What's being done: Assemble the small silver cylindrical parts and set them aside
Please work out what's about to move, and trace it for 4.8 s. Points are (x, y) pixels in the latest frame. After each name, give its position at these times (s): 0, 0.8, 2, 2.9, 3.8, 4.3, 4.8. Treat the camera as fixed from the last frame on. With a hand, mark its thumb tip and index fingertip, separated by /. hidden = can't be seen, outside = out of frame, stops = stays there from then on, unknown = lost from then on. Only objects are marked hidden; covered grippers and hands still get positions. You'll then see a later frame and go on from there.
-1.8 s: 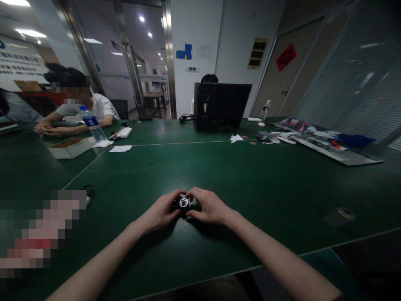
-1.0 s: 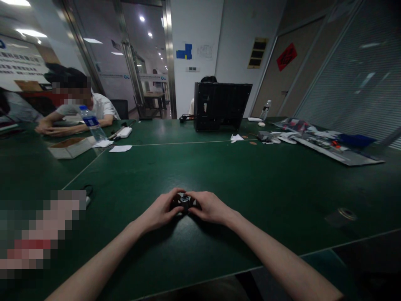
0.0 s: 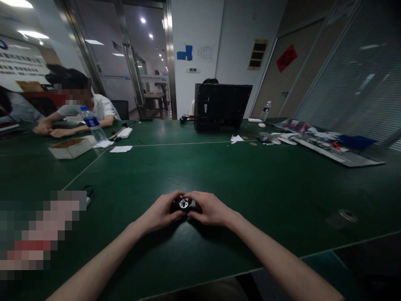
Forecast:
right hand: (191, 216)/(183, 200) (192, 212)/(187, 200) (190, 211)/(184, 201) (185, 210)/(187, 202) (187, 210)/(185, 202) (185, 213)/(189, 202) (188, 209)/(183, 198)

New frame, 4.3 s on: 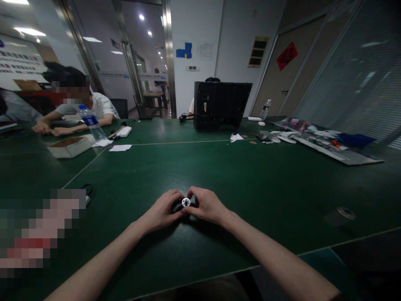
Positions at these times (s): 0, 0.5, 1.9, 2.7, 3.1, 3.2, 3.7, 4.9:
right hand: (184, 211)/(188, 200) (188, 207)/(183, 197) (190, 196)/(190, 200) (188, 198)/(190, 196) (188, 204)/(186, 194) (188, 205)/(186, 195) (188, 210)/(183, 200) (186, 207)/(184, 205)

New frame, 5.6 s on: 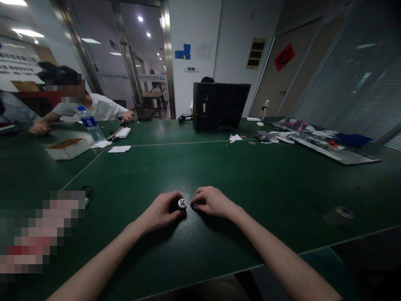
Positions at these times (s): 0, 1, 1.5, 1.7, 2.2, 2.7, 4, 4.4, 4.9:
small silver cylindrical gear housing: (182, 204) (183, 205) (181, 206) (181, 205) (182, 202) (183, 201) (307, 192) (314, 195) (315, 196)
left hand: (184, 212)/(185, 205) (181, 212)/(185, 203) (180, 212)/(185, 201) (181, 211)/(185, 201) (183, 211)/(185, 201) (184, 211)/(186, 199) (184, 218)/(184, 192) stops
right hand: (195, 207)/(191, 204) (188, 212)/(182, 202) (186, 211)/(179, 202) (185, 211)/(179, 201) (186, 208)/(180, 199) (186, 207)/(179, 197) (307, 193)/(304, 187) (316, 198)/(314, 194) (312, 197)/(314, 194)

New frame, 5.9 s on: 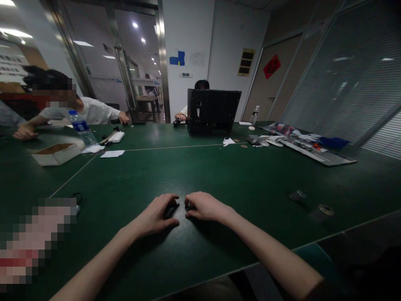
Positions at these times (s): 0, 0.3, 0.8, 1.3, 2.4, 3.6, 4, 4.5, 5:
left hand: (178, 221)/(180, 199) (179, 222)/(180, 201) (178, 214)/(179, 205) (179, 212)/(179, 206) (178, 214)/(180, 205) (179, 214)/(180, 207) stops
right hand: (186, 217)/(186, 207) (187, 213)/(185, 211) (181, 209)/(179, 210) (181, 208)/(181, 207) (301, 189)/(298, 185) (305, 191)/(302, 190) (303, 189)/(301, 187) (299, 186)/(295, 185) (301, 188)/(298, 186)

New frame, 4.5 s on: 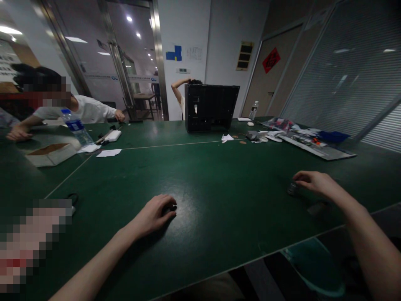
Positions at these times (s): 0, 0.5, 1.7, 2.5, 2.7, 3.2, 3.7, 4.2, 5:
larger silver cylindrical motor: (317, 210) (317, 210) (318, 208) (188, 215) (182, 215) stops
right hand: (298, 182)/(295, 180) (300, 183)/(297, 182) (317, 200)/(320, 200) (193, 224)/(181, 208) (185, 229)/(176, 208) (180, 233)/(179, 215) stops

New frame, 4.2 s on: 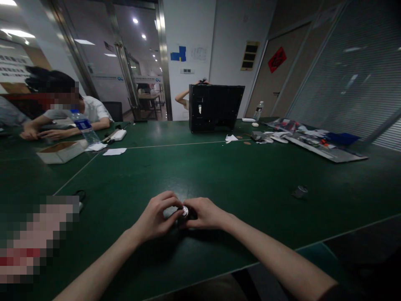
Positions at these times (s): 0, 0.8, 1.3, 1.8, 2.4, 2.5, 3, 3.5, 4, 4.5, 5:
larger silver cylindrical motor: (184, 214) (184, 214) (185, 214) (185, 214) (184, 212) (184, 212) (183, 211) (184, 212) (184, 211) (186, 203) (187, 203)
left hand: (180, 212)/(182, 212) (179, 210)/(182, 212) (180, 210)/(183, 212) (180, 211)/(183, 212) (180, 209)/(183, 207) (179, 206)/(182, 206) (175, 209)/(182, 206) (178, 218)/(181, 208) (179, 222)/(184, 209) (184, 224)/(185, 209) (183, 216)/(184, 213)
right hand: (183, 229)/(185, 216) (183, 229)/(185, 216) (184, 229)/(185, 216) (184, 228)/(186, 216) (186, 225)/(182, 208) (187, 223)/(182, 206) (186, 224)/(181, 203) (188, 226)/(181, 202) (186, 221)/(175, 207) (187, 198)/(182, 195) (188, 195)/(183, 198)

